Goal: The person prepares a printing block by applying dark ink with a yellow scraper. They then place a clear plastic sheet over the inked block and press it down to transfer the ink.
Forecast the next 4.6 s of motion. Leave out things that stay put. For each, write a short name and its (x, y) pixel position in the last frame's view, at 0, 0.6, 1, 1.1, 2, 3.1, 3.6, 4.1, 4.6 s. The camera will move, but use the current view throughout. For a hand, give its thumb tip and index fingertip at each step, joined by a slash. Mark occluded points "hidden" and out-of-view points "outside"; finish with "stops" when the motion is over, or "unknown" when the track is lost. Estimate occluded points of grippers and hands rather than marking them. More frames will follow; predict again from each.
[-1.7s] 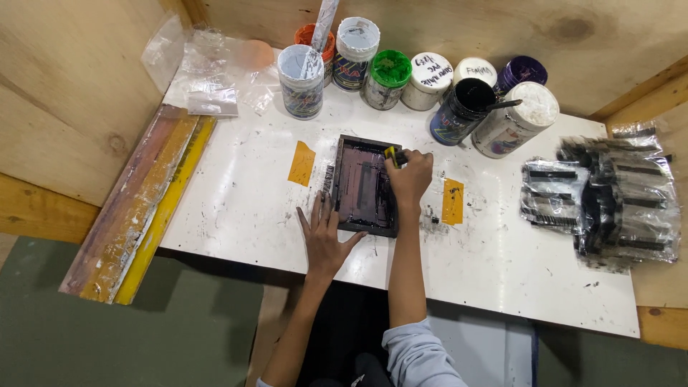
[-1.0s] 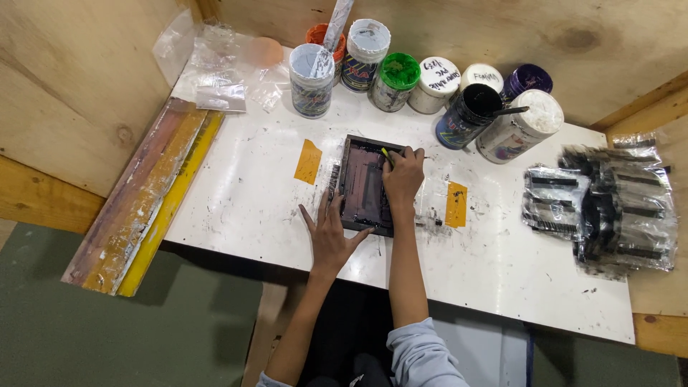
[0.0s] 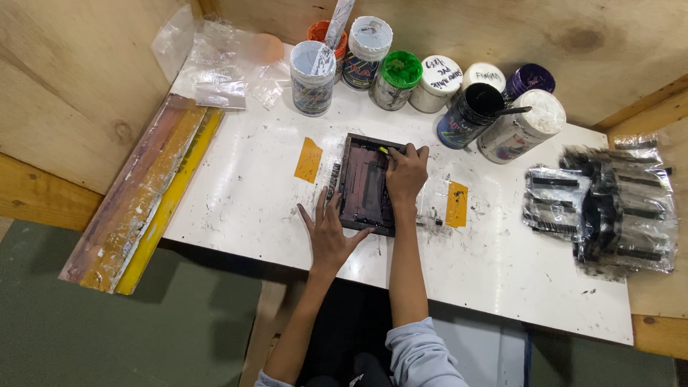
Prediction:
small yellow scraper: (386, 153) (384, 152) (378, 148) (377, 148) (375, 155) (369, 203) (366, 211) (379, 205) (372, 215)
right hand: (390, 156)/(390, 152) (389, 154)/(388, 152) (385, 151)/(383, 147) (384, 151)/(382, 149) (383, 158)/(380, 155) (384, 208)/(374, 202) (381, 217)/(370, 211) (385, 206)/(382, 201) (380, 217)/(376, 210)

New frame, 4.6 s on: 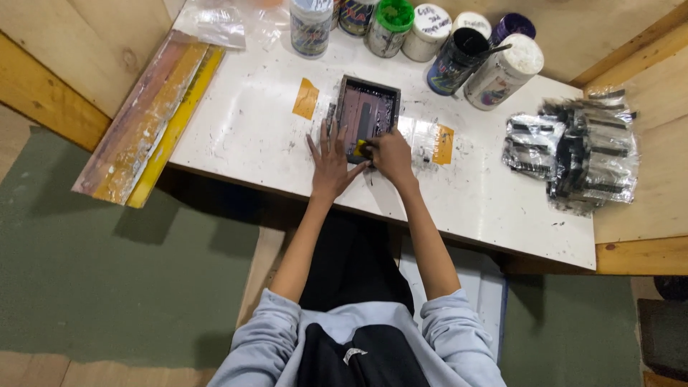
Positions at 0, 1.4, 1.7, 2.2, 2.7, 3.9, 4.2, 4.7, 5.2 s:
dark rectangular screen-printing frame: (367, 121) (367, 119) (367, 116) (366, 112) (367, 113) (364, 111) (351, 103) (358, 96) (402, 121)
small yellow scraper: (364, 148) (362, 126) (363, 113) (365, 99) (373, 87) (403, 93) (409, 93) (435, 87) (438, 85)
left hand: (370, 162)/(347, 126) (368, 158)/(345, 122) (368, 156)/(345, 121) (368, 153)/(345, 120) (367, 153)/(343, 120) (350, 153)/(336, 143) (339, 150)/(326, 142) (348, 147)/(331, 137) (389, 163)/(377, 150)
right hand: (372, 150)/(369, 144) (367, 129)/(370, 121) (369, 118)/(371, 110) (367, 101)/(375, 91) (375, 90)/(380, 83) (405, 97)/(406, 94) (414, 101)/(416, 96) (440, 94)/(443, 89) (443, 91)/(448, 86)

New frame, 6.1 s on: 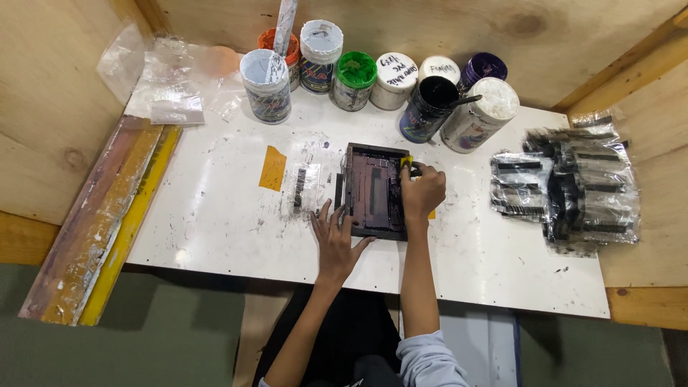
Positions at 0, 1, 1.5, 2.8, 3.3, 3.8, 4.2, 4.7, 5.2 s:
small yellow scraper: (407, 166) (403, 167) (398, 169) (376, 164) (375, 158) (373, 181) (371, 216) (375, 204) (386, 201)
left hand: (374, 239)/(355, 223) (370, 238)/(352, 224) (370, 237)/(353, 227) (374, 234)/(354, 227) (375, 235)/(354, 228) (375, 236)/(354, 223) (374, 236)/(354, 223) (376, 239)/(352, 222) (380, 242)/(348, 207)
right hand: (408, 170)/(415, 168) (401, 171)/(406, 162) (397, 174)/(402, 165) (382, 172)/(378, 164) (383, 160)/(377, 158) (385, 186)/(374, 180) (387, 223)/(373, 214) (388, 208)/(382, 200) (387, 207)/(395, 194)

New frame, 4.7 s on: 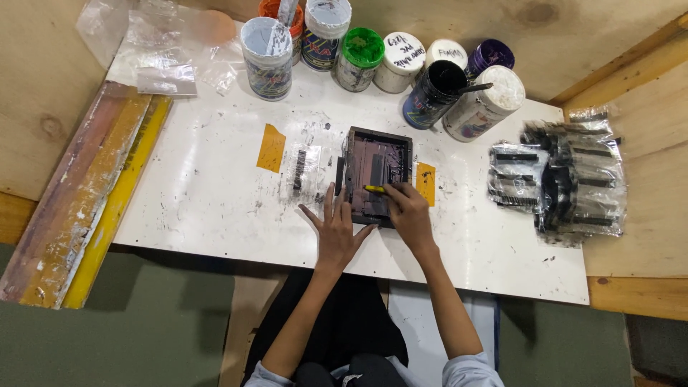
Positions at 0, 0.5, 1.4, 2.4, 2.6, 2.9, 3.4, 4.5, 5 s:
small yellow scraper: (375, 189) (386, 186) (364, 194) (372, 200) (361, 199) (361, 201) (378, 197) (376, 174) (384, 144)
left hand: (374, 224)/(351, 207) (378, 228)/(348, 192) (373, 225)/(340, 187) (373, 225)/(340, 187) (372, 225)/(340, 186) (372, 225)/(341, 187) (378, 226)/(345, 192) (377, 223)/(354, 211) (375, 222)/(353, 206)
right hand: (387, 194)/(382, 185) (387, 193)/(395, 180) (363, 194)/(371, 184) (371, 199)/(377, 188) (361, 198)/(368, 187) (358, 201)/(365, 190) (378, 199)/(383, 184) (380, 177)/(381, 167) (381, 145)/(388, 137)

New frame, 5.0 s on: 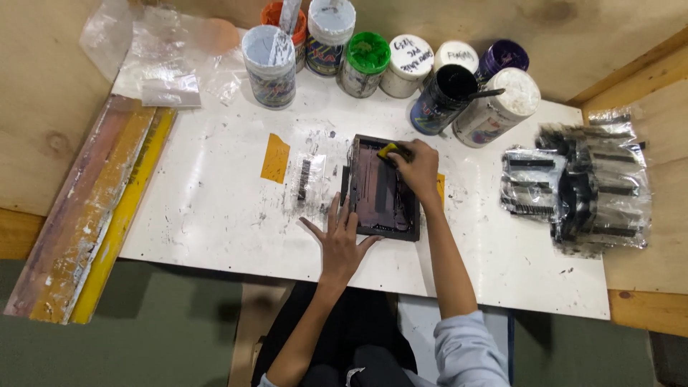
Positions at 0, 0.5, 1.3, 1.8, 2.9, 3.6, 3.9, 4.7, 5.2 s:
dark rectangular screen-printing frame: (386, 187) (386, 185) (440, 195) (412, 186) stops
small yellow scraper: (390, 152) (414, 162) (502, 172) (458, 166) (411, 155) (405, 148) (405, 156) (403, 199) (401, 212)
left hand: (381, 234)/(357, 218) (377, 234)/(360, 219) (427, 244)/(412, 226) (408, 232)/(388, 219) (406, 232)/(382, 210) (407, 232)/(389, 220) stops
right hand: (388, 153)/(395, 145) (419, 162)/(419, 154) (510, 175)/(518, 169) (461, 167)/(467, 157) (420, 160)/(417, 154) (416, 150)/(410, 148) (416, 161)/(408, 155) (414, 208)/(406, 198) (414, 222)/(405, 212)

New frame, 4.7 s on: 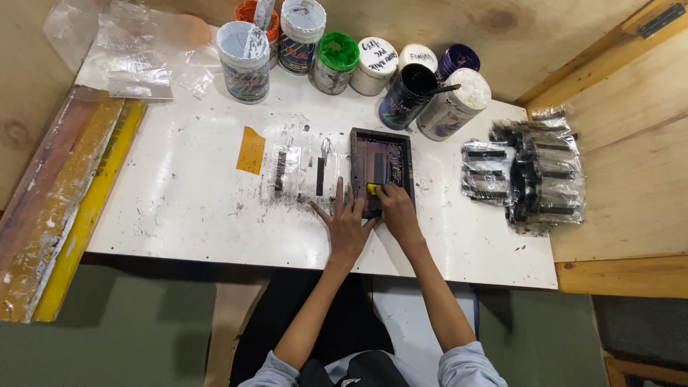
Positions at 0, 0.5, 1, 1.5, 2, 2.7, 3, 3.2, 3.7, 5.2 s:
small yellow scraper: (374, 189) (373, 201) (405, 161) (378, 166) (402, 151) (375, 169) (381, 144) (375, 147) (374, 192) (377, 151)
right hand: (385, 197)/(376, 188) (385, 210)/(376, 200) (404, 167)/(410, 166) (374, 178)/(374, 176) (402, 159)/(407, 157) (384, 175)/(378, 169) (390, 149)/(386, 141) (383, 153)/(378, 146) (385, 196)/(378, 192) (381, 154)/(381, 145)

